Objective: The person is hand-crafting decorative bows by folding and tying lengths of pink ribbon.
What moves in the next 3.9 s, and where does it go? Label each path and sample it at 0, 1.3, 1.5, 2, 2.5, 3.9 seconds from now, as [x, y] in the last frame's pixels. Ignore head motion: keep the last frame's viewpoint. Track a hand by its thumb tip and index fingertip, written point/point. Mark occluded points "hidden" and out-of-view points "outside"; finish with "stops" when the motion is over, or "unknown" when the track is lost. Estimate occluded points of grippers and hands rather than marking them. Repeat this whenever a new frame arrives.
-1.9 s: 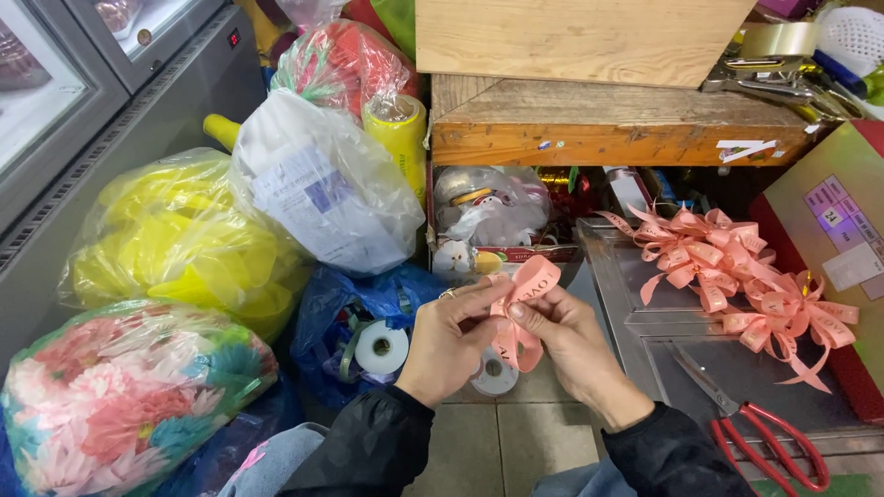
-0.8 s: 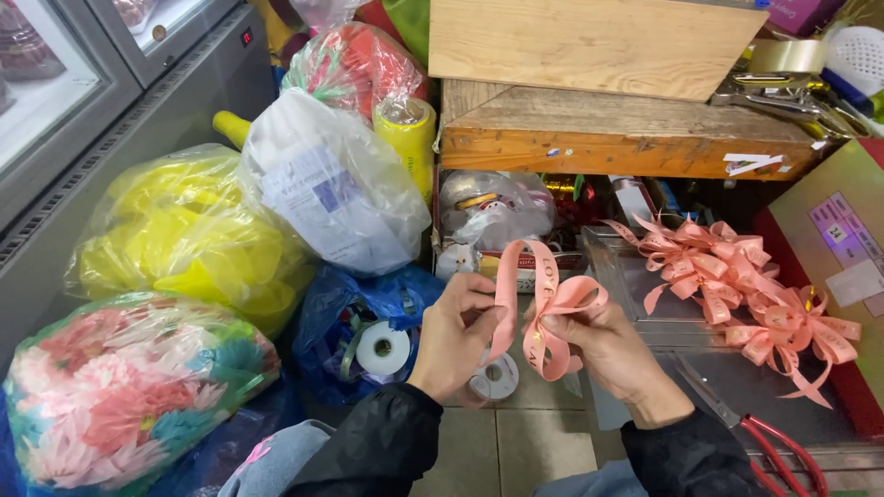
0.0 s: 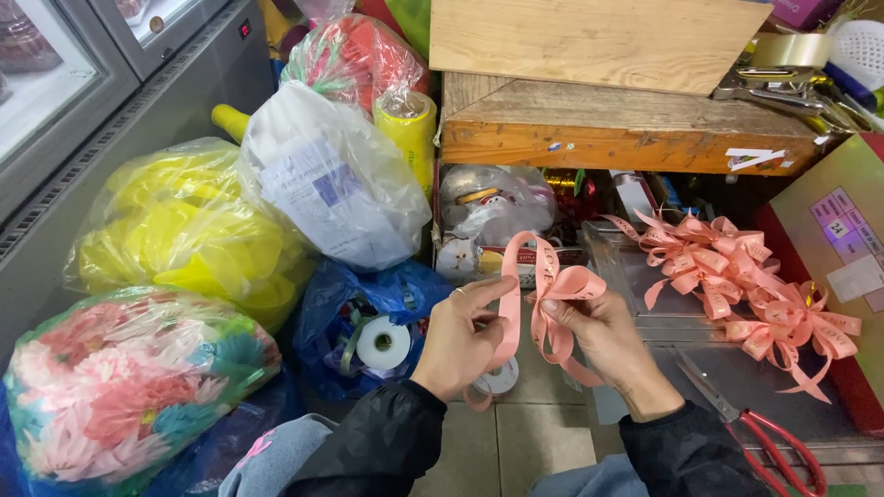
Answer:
pink ribbon bow with lettering: [551, 304] [535, 313] [534, 317] [652, 258] [535, 390] [540, 314]
white spool of pink ribbon: [496, 373] hidden hidden hidden [407, 460] [419, 464]
left hand: [501, 322]/[513, 282] [512, 333]/[540, 290] [512, 336]/[540, 285] [551, 363]/[554, 344] [479, 263]/[476, 277] [487, 305]/[481, 288]
right hand: [542, 295]/[544, 316] [516, 315]/[521, 313] [512, 318]/[508, 309] [628, 263]/[627, 251] [542, 406]/[515, 397] [528, 305]/[522, 299]

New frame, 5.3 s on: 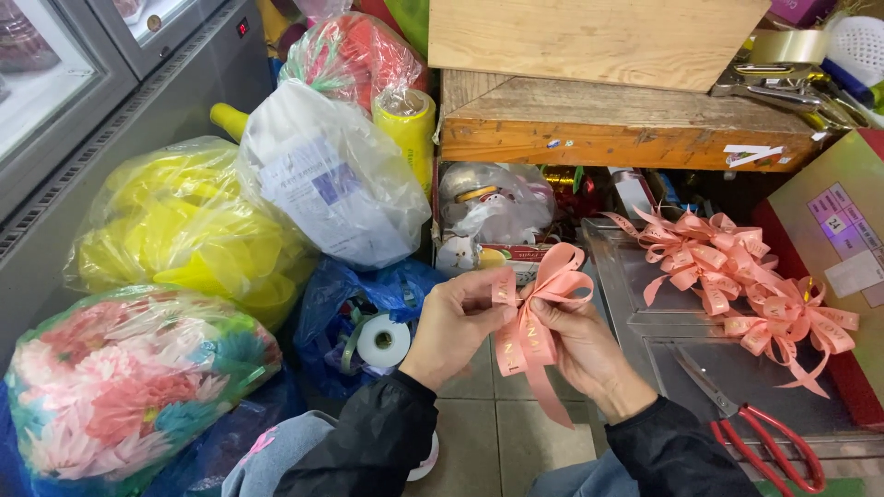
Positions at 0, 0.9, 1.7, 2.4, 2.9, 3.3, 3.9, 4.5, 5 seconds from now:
pink ribbon bow with lettering: [539, 306] [555, 308] [552, 308] [552, 310] [553, 309] [540, 319] [676, 278] [509, 356] [525, 392]
left hand: [515, 312]/[512, 269] [521, 329]/[521, 266] [511, 307]/[505, 296] [506, 323]/[514, 272] [515, 323]/[519, 269] [523, 331]/[536, 272] [502, 314]/[513, 287] [468, 274]/[486, 269] [552, 323]/[533, 358]
right hand: [536, 301]/[528, 294] [545, 302]/[531, 288] [543, 305]/[555, 321] [538, 304]/[551, 326] [542, 304]/[544, 309] [526, 324]/[525, 323] [721, 274]/[664, 338] [521, 380]/[510, 385] unknown

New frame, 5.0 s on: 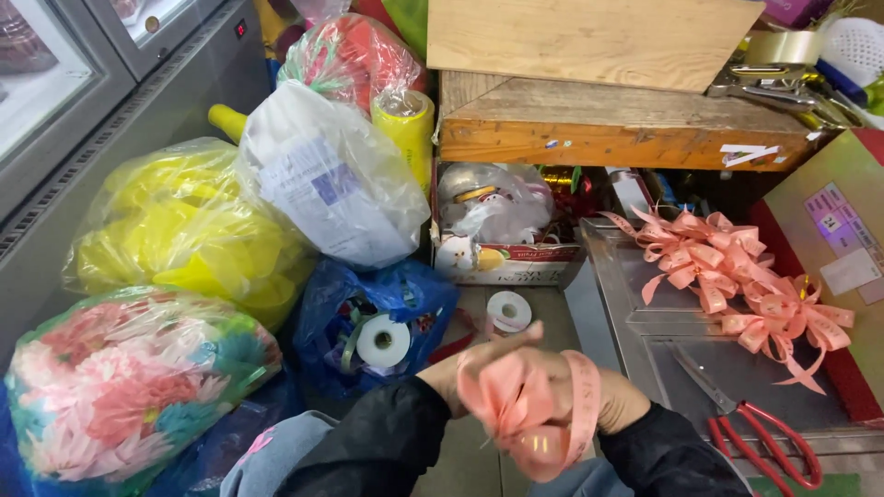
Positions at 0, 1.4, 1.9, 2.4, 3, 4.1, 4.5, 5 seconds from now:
pink ribbon bow with lettering: [522, 399] [543, 312] [541, 313] [537, 314] [528, 320] [563, 325] [561, 321] [554, 322]
left hand: [549, 329]/[530, 365] [498, 313]/[501, 281] [505, 317]/[508, 283] [502, 316]/[503, 279] [498, 325]/[518, 279] [501, 310]/[500, 306] [488, 317]/[502, 318] [499, 324]/[519, 297]

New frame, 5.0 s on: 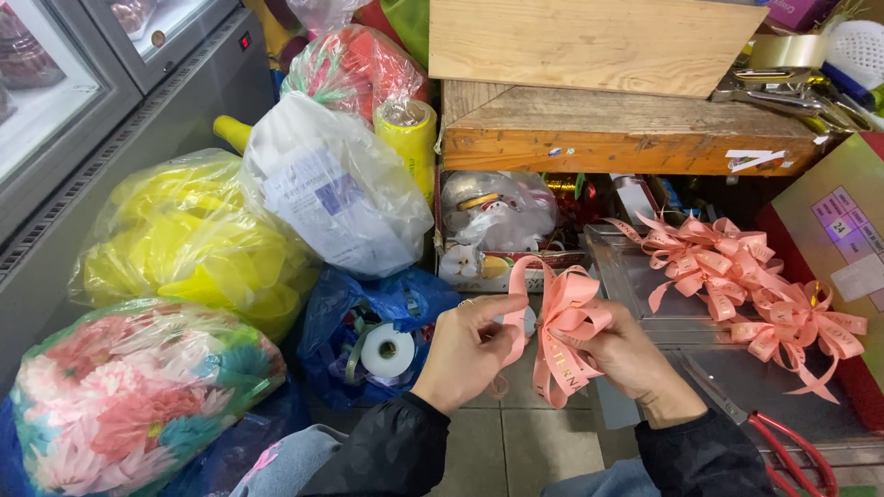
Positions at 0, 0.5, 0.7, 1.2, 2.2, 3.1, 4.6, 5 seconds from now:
pink ribbon bow with lettering: [562, 327] [572, 325] [558, 327] [548, 332] [631, 294] [490, 457] [542, 315] [543, 316]
white spool of pink ribbon: [518, 324] hidden hidden hidden hidden [446, 420] [458, 421] [458, 421]
left hand: [507, 330]/[526, 302] [517, 336]/[528, 296] [525, 340]/[533, 297] [525, 345]/[555, 298] [520, 330]/[525, 338] [462, 280]/[459, 263] [490, 309]/[487, 292] [507, 318]/[509, 289]
right hand: [545, 329]/[555, 365] [537, 329]/[542, 325] [535, 322]/[536, 316] [535, 337]/[529, 337] [587, 327]/[582, 312] [495, 434]/[477, 452] [531, 320]/[530, 298] [529, 325]/[528, 312]

